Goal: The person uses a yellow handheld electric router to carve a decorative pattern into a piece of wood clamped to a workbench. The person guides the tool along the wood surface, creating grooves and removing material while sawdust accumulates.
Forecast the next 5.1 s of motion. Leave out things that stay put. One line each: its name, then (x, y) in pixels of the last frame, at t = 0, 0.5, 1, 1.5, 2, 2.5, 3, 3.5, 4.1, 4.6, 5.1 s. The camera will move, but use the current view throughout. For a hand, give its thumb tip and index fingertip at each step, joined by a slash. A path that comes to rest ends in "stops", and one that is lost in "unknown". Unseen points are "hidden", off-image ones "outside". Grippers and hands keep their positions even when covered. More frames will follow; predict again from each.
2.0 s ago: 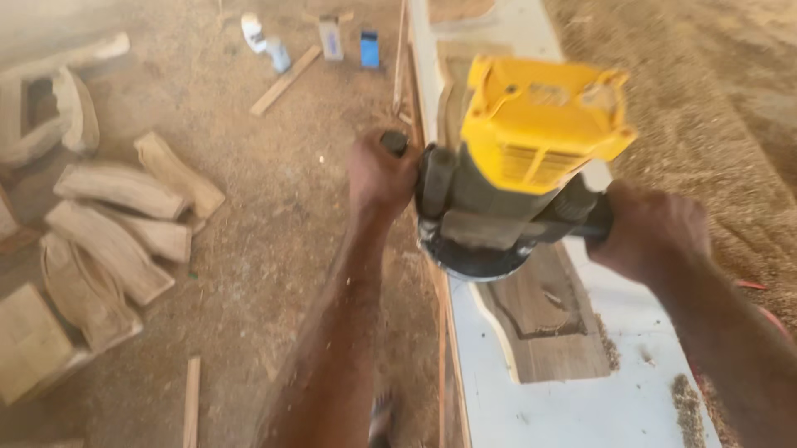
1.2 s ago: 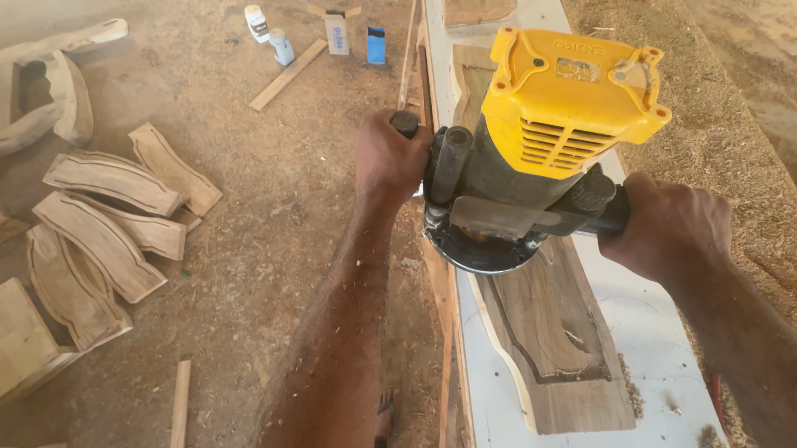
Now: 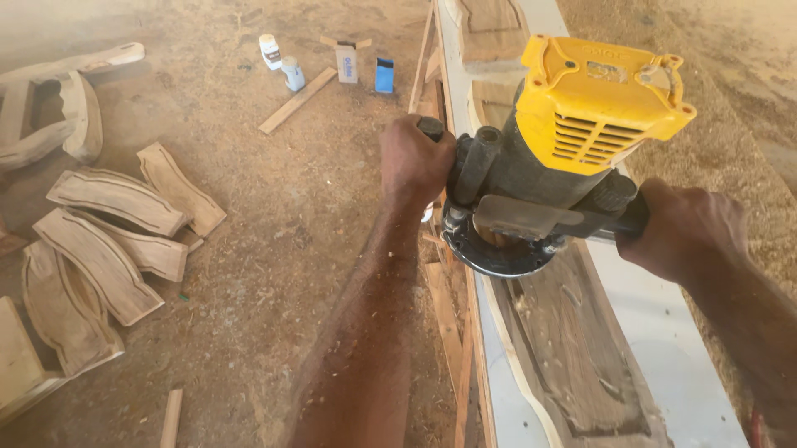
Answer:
yellow and black electric router: (555, 162) (562, 173) (567, 181) (569, 175) (559, 163) (571, 176) (556, 179) (547, 157) (535, 197) (551, 215) (558, 256)
left hand: (447, 133)/(437, 141) (450, 140)/(439, 142) (452, 146)/(440, 151) (455, 144)/(445, 147) (448, 136)/(441, 141) (459, 143)/(448, 146) (449, 141)/(438, 147) (444, 125)/(437, 131) (431, 158)/(421, 163) (440, 175)/(431, 180) (442, 208)/(434, 214)
right hand: (625, 233)/(644, 215) (629, 244)/(651, 231) (632, 255)/(656, 238) (637, 250)/(661, 236) (630, 237)/(649, 224) (638, 250)/(661, 240) (629, 247)/(650, 234) (620, 227)/(636, 213) (617, 256)/(632, 243) (635, 273)/(652, 259) (645, 309)/(658, 290)

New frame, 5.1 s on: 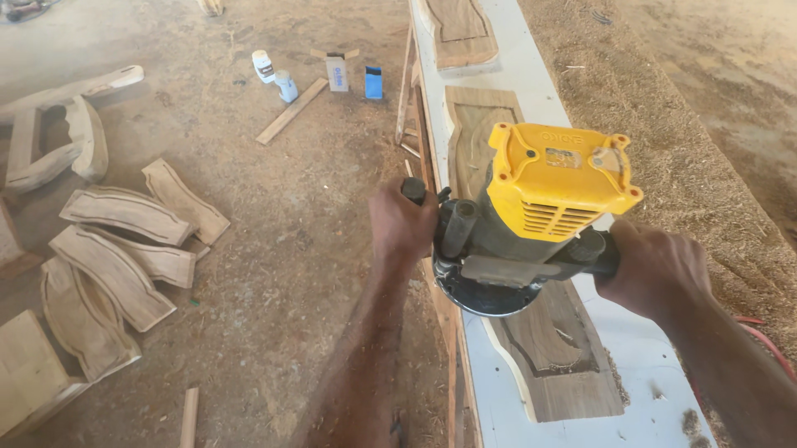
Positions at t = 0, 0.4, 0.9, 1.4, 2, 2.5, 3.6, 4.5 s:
yellow and black electric router: (526, 227) (521, 207) (516, 185) (509, 186) (511, 215) (521, 226) (530, 225) (525, 167)
left hand: (426, 191)/(419, 197) (426, 176)/(418, 185) (424, 155)/(417, 165) (421, 154)/(412, 164) (418, 181)/(410, 191) (423, 192)/(414, 196) (432, 191)/(424, 196) (428, 137)/(420, 138)
right hand: (601, 266)/(613, 250) (596, 258)/(611, 243) (590, 241)/(605, 226) (588, 240)/(604, 227) (594, 264)/(608, 245) (599, 277)/(614, 260) (609, 279)/(620, 254) (599, 223)/(611, 211)

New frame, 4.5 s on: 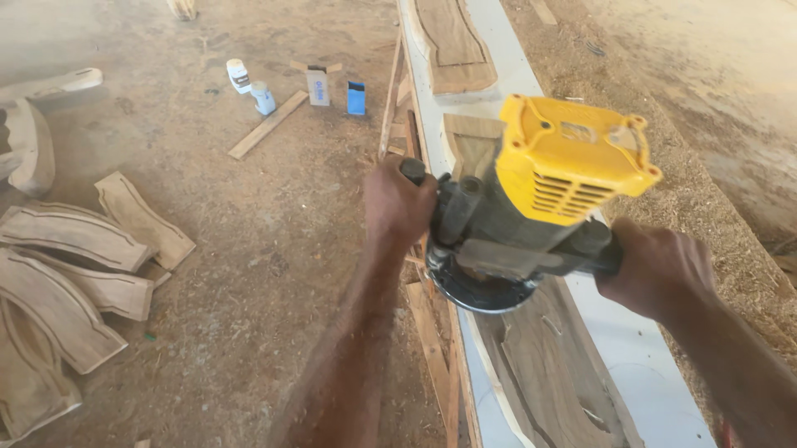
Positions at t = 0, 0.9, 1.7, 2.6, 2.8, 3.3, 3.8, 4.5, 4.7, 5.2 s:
yellow and black electric router: (530, 209) (549, 196) (547, 210) (548, 279) (553, 289) (552, 301) (552, 296) (548, 290) (547, 286) (534, 277)
left hand: (428, 175)/(418, 175) (447, 163)/(437, 166) (441, 171)/(433, 173) (421, 235)/(414, 242) (426, 243)/(418, 252) (424, 258)/(414, 266) (420, 261)/(411, 275) (421, 260)/(409, 275) (419, 261)/(409, 275) (413, 259)/(406, 272)
right hand: (605, 269)/(617, 255) (618, 265)/(631, 251) (616, 280)/(631, 267) (615, 326)/(629, 308) (622, 340)/(638, 320) (625, 352)/(636, 326) (623, 340)/(632, 314) (621, 331)/(634, 307) (621, 331)/(634, 308) (615, 326)/(630, 304)

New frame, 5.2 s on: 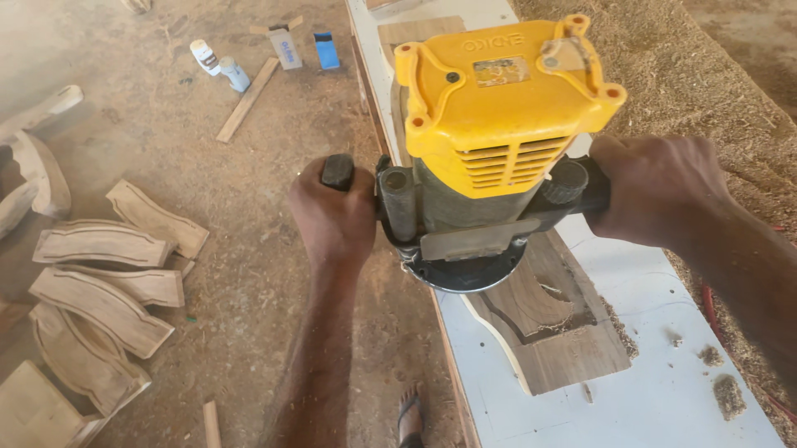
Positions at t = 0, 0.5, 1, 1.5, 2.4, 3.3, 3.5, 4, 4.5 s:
yellow and black electric router: (493, 169) (470, 159) (427, 168) (390, 171) (374, 170) (382, 160) (384, 155) (390, 146) (396, 143)
left hand: (355, 172)/(354, 188) (347, 167)/(347, 185) (340, 169)/(337, 174) (331, 162)/(315, 161) (322, 164)/(306, 151) (315, 146)/(302, 149) (319, 143)/(305, 140) (322, 136)/(312, 150) (323, 134)/(316, 144)
right hand: (597, 206)/(611, 179) (586, 201)/(598, 174) (568, 199)/(570, 171) (539, 201)/(546, 170) (534, 200)/(537, 173) (531, 188)/(534, 162) (531, 187)/(536, 159) (531, 180)/(537, 150) (538, 179)/(543, 152)

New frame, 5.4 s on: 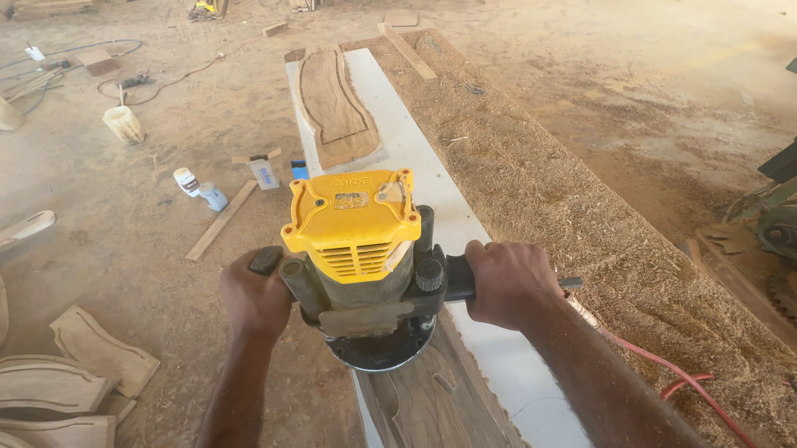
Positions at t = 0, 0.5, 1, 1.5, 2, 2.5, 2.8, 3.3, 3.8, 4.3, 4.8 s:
yellow and black electric router: (361, 271) (368, 267) (371, 264) (373, 263) (375, 262) (383, 261) (383, 263) (386, 266) (390, 270) (393, 279) (396, 276)
left hand: (289, 261)/(287, 259) (294, 257)/(290, 260) (299, 253)/(296, 259) (297, 249)/(293, 249) (301, 250)/(298, 256) (302, 251)/(299, 260) (299, 253)/(296, 263) (297, 257)/(295, 269) (296, 261)/(291, 273) (291, 276)/(290, 289) (293, 276)/(289, 288)
right hand: (481, 295)/(484, 274) (485, 294)/(486, 273) (488, 294)/(491, 273) (490, 295)/(490, 271) (490, 294)/(492, 271) (492, 292)/(495, 269) (494, 292)/(496, 271) (493, 291)/(495, 271) (496, 290)/(498, 269) (501, 298)/(503, 273) (502, 300)/(507, 274)

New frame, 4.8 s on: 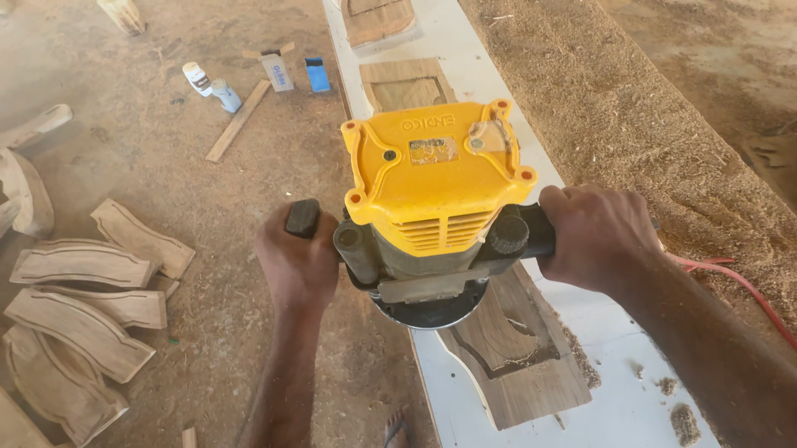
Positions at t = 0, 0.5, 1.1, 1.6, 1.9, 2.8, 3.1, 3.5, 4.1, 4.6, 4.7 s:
yellow and black electric router: (435, 221) (433, 223) (437, 218) (430, 219) (419, 216) (366, 221) (360, 222) (344, 221) (332, 222) (338, 219) (339, 218)
left hand: (321, 218)/(318, 230) (319, 221)/(316, 238) (318, 221)/(319, 236) (316, 222)/(316, 237) (314, 223)/(311, 238) (308, 215)/(293, 214) (306, 218)/(290, 216) (297, 224)/(287, 208) (293, 237)/(284, 210) (293, 230)/(275, 204) (291, 227)/(275, 204)
right hand: (550, 251)/(561, 222) (549, 251)/(561, 223) (549, 242)/(559, 216) (547, 247)/(555, 223) (544, 250)/(548, 221) (512, 257)/(512, 221) (502, 252)/(506, 221) (489, 251)/(491, 223) (480, 245)/(482, 223) stops

